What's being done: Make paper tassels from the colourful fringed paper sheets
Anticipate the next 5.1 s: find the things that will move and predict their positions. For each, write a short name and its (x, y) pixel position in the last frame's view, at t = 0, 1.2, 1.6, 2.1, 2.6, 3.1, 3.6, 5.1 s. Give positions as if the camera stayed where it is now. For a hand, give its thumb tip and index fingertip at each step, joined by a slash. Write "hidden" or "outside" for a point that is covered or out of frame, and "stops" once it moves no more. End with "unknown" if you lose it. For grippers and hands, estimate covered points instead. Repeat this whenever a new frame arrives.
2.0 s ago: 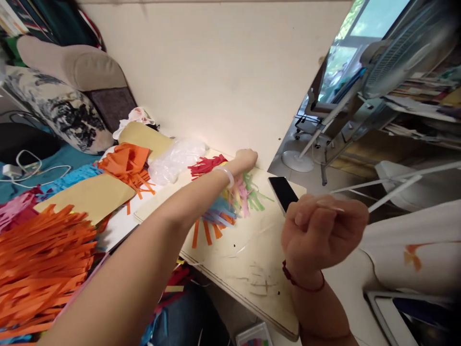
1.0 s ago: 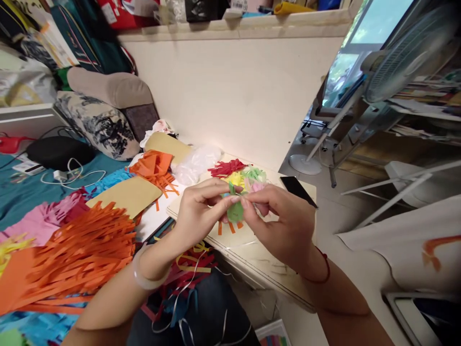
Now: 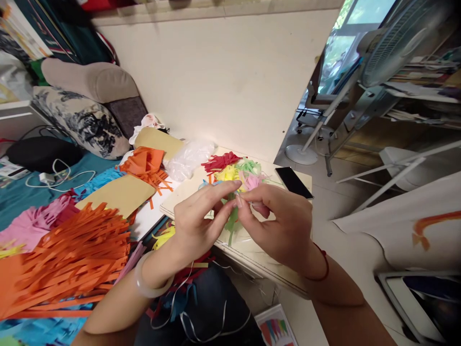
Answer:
white ribbon string: (241, 258) (248, 241) (245, 241) (307, 199) (278, 214) (257, 224) (255, 231) (247, 248)
green paper tassel: (233, 217) (243, 212) (242, 209) (218, 222) (164, 269) stops
orange paper tassel: (210, 179) (210, 179) (210, 179) (210, 179) (210, 179) (210, 179) (234, 207) (236, 205)
blue paper tassel: (205, 185) (205, 185) (205, 185) (205, 185) (205, 185) (205, 185) (226, 179) (238, 189)
left hand: (231, 202)/(241, 184) (233, 201)/(244, 187) (235, 201)/(248, 183) (205, 229)/(211, 227) (206, 191)/(207, 192) (243, 159)/(242, 156) (216, 173)/(219, 179) (214, 192)/(223, 193)
right hand: (244, 199)/(245, 210) (249, 200)/(250, 207) (246, 199)/(246, 193) (337, 177)/(319, 180) unknown

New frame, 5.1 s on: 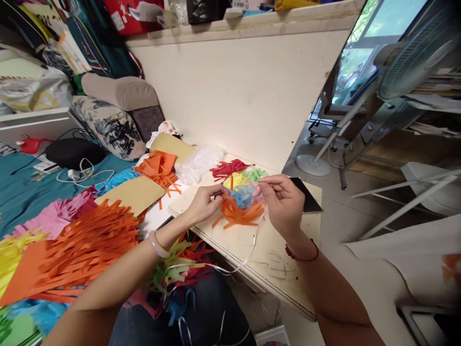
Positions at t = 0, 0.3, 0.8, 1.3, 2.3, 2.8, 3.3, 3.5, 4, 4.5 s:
white ribbon string: (249, 256) (242, 261) (247, 254) (239, 266) (251, 264) (246, 222) (237, 256) (242, 253) (252, 242) (252, 249)
orange paper tassel: (240, 212) (240, 234) (233, 221) (242, 220) (248, 230) (229, 232) (151, 257) stops
blue paper tassel: (243, 196) (236, 204) (241, 202) (234, 207) stops
left hand: (220, 198)/(229, 199) (230, 191)/(228, 196) (233, 199)/(233, 201) (232, 208)/(234, 182) (233, 217)/(236, 192) (224, 223)/(230, 211) (225, 195)/(228, 199) (237, 175)/(244, 177) (248, 166)/(248, 167) (241, 214)/(241, 215)
right hand: (261, 183)/(260, 183) (258, 180)/(257, 180) (256, 182)/(255, 182) (244, 198)/(239, 201) (240, 205)/(237, 203) (264, 194)/(263, 200) (381, 175)/(359, 187) (342, 170)/(331, 184) (340, 173)/(329, 184) (307, 182)/(306, 185)

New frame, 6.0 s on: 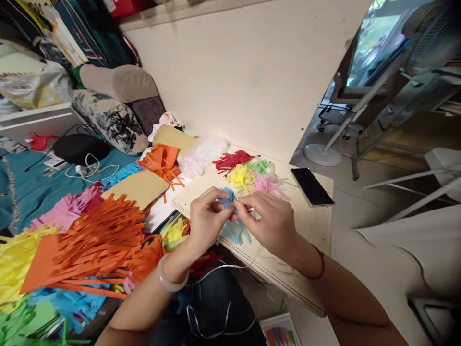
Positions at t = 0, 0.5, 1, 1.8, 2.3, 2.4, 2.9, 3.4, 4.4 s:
white ribbon string: (245, 266) (243, 266) (243, 265) (242, 266) (251, 238) (255, 234) (254, 225) (224, 251) hidden
blue paper tassel: (232, 219) (234, 218) (233, 220) (208, 190) (171, 235) stops
red paper tassel: (233, 161) (233, 161) (233, 161) (233, 161) (233, 161) (233, 161) (230, 157) (222, 225) (237, 240)
left hand: (235, 203)/(230, 203) (235, 204)/(231, 203) (236, 205)/(233, 204) (219, 208)/(226, 207) (231, 174)/(232, 177) (250, 158)/(248, 157) (231, 150)/(235, 140) (224, 205)/(229, 217) (236, 224)/(233, 194)
right hand: (240, 201)/(241, 212) (241, 203)/(242, 214) (241, 204)/(241, 214) (261, 194)/(255, 199) (345, 171)/(334, 173) (329, 170)/(322, 171) (285, 174)/(285, 173) (240, 195)/(236, 198) (241, 216)/(244, 225)

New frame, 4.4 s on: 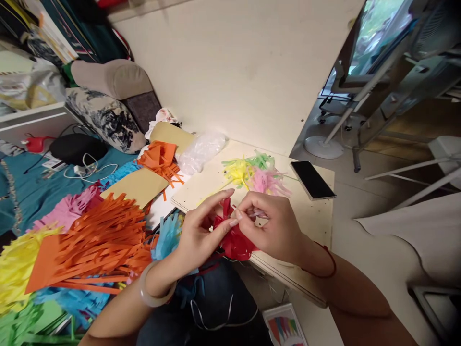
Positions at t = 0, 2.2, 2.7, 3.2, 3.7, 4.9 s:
white ribbon string: hidden (265, 224) (259, 241) (252, 250) (255, 250) (257, 246)
red paper tassel: (235, 236) (201, 265) stops
pink paper tassel: (266, 182) hidden (246, 187) (243, 213) (248, 211) (218, 191)
right hand: (240, 212)/(243, 220) (335, 176)/(347, 156) (254, 187)/(250, 192) (250, 197)/(249, 208) (254, 198)/(255, 211) (248, 202)/(248, 203)

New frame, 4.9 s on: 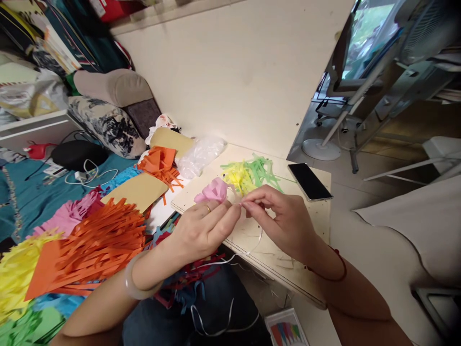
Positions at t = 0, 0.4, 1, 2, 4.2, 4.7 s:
white ribbon string: (254, 246) (225, 259) (257, 231) (253, 239) (252, 224) (261, 217)
pink paper tassel: (215, 193) (209, 208) (178, 260) stops
yellow paper tassel: (238, 177) (238, 177) (242, 178) (229, 195) (174, 229) (174, 229)
left hand: (227, 216)/(244, 207) (220, 230)/(221, 230) (240, 184)/(239, 188) (238, 195)/(229, 177) (248, 166)/(251, 170) (260, 163)/(259, 163)
right hand: (244, 204)/(244, 205) (320, 166)/(308, 172) (321, 165)/(327, 158) (244, 191)/(242, 192) (375, 175)/(375, 171) (300, 168)/(301, 169)

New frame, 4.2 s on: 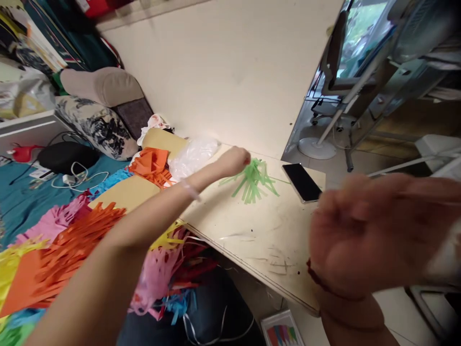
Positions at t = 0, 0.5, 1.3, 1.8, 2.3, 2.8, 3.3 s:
white ribbon string: (234, 235) (246, 226) (222, 275) (231, 269) (230, 272) (230, 271) (225, 270)
green paper tassel: (253, 179) (253, 184) (225, 251) (243, 247) (233, 238) (234, 230) (224, 213)
left hand: (240, 167)/(243, 171) (252, 164)/(252, 164) (223, 228)/(228, 194) (227, 230)/(233, 204) (220, 227)/(230, 204) (221, 230)/(232, 207) (220, 226)/(220, 205)
right hand: (366, 182)/(366, 178) (288, 171)/(288, 173) (237, 215)/(241, 225) (237, 221)/(245, 230) (236, 220)/(239, 228) (237, 223)/(241, 232) (227, 219)/(235, 212)

